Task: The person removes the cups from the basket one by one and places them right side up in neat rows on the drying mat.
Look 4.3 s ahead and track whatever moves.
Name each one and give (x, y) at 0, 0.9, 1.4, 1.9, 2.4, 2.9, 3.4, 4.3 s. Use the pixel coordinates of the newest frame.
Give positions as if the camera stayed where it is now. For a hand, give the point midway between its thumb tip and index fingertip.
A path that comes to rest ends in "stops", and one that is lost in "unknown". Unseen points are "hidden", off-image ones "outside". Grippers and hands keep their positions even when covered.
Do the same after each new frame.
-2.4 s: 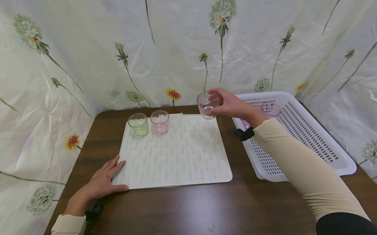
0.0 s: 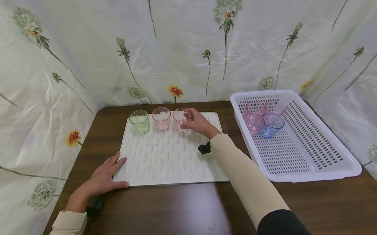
right hand: (189, 118) (195, 109) (216, 105) (245, 106) (274, 109) (285, 115) (279, 124) (277, 125)

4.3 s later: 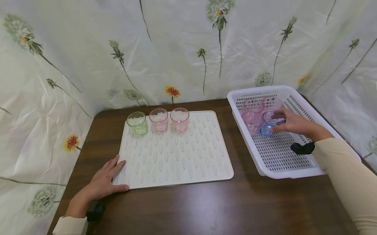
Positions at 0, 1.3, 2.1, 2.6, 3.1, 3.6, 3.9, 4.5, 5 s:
translucent blue cup: (271, 123) (275, 124) (281, 115) (279, 105) (267, 98) (227, 94) (210, 97) (204, 108) (203, 114)
right hand: (275, 121) (277, 120) (283, 109) (281, 100) (269, 92) (233, 90) (218, 92) (212, 105) (211, 110)

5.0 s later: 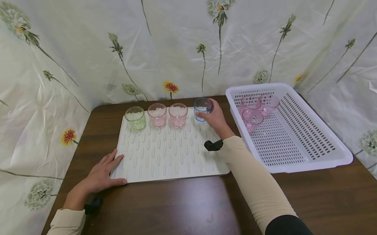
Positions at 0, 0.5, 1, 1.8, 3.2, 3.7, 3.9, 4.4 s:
right hand: (209, 107) (208, 109) (206, 110) (207, 106) (258, 73) (284, 80) (290, 83) (289, 94)

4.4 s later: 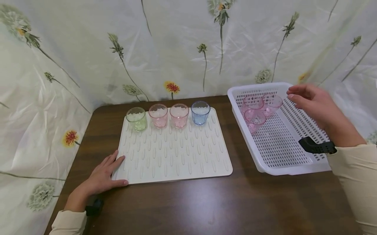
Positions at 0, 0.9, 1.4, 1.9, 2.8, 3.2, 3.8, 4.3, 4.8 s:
translucent pink cup: (254, 120) (254, 120) (254, 120) (254, 122) (254, 125) (254, 125) (264, 109) (250, 97) (220, 98)
right hand: (291, 94) (269, 118) (260, 120) (257, 121) (256, 125) (255, 124) (265, 106) (252, 96) (222, 98)

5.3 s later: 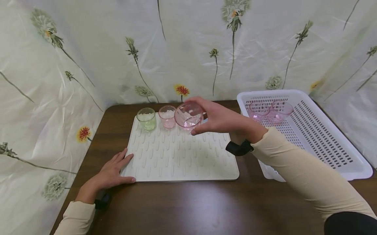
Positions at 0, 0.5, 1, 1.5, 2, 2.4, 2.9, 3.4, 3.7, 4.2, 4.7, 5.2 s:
translucent pink cup: (189, 117) (169, 127) (158, 132) (148, 133) (147, 137) stops
right hand: (195, 118) (176, 127) (166, 131) (156, 132) (156, 135) (156, 136) (156, 136) (156, 136) (160, 135) (169, 130) (195, 128) (223, 119)

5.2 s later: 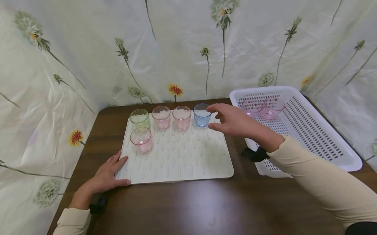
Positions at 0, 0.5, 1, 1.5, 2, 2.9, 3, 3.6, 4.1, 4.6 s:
translucent pink cup: (272, 109) (272, 109) (272, 109) (272, 109) (272, 109) (269, 108) (269, 109) (273, 109) (282, 98) (278, 93)
right hand: (216, 118) (247, 110) (271, 104) (280, 104) (282, 105) (275, 107) (275, 107) (279, 106) (288, 94) (282, 88)

